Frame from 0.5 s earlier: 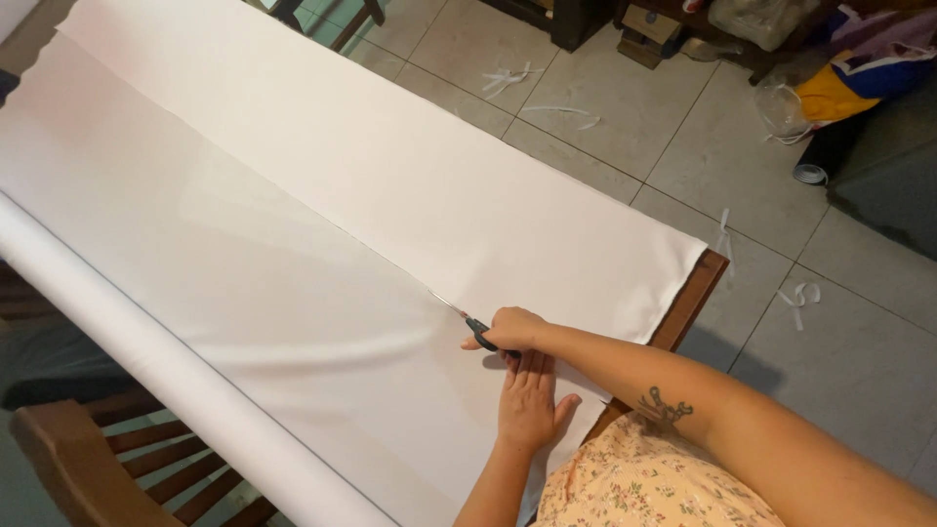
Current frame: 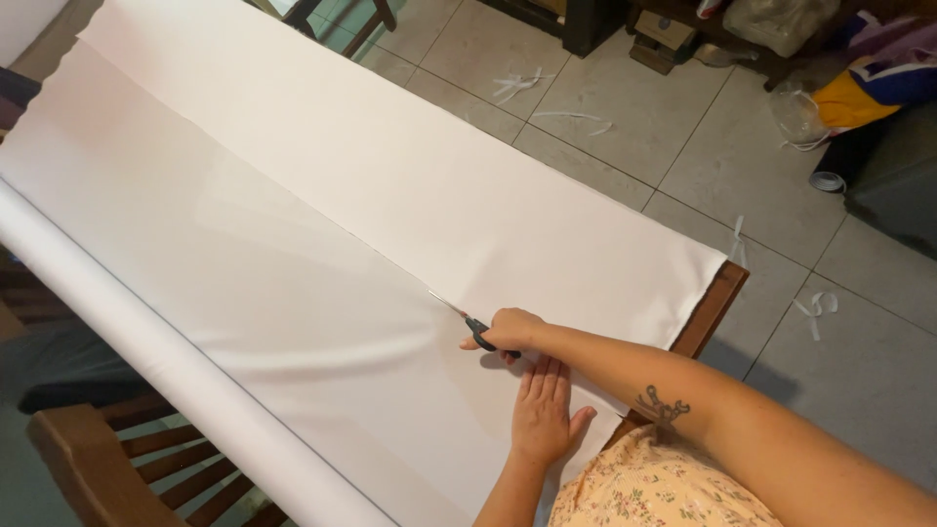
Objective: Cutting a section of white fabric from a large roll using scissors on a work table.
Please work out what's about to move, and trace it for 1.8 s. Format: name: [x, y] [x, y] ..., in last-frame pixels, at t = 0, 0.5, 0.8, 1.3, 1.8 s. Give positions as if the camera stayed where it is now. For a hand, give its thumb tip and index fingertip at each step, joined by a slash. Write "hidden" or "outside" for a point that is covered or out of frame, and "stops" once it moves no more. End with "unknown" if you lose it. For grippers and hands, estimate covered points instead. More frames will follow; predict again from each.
black-handled scissors: [471, 322] [459, 314] [450, 308] [439, 293] [430, 284]
right hand: [461, 347]/[500, 357] [451, 338]/[485, 344] [438, 332]/[477, 343] [428, 316]/[464, 321] [420, 307]/[457, 310]

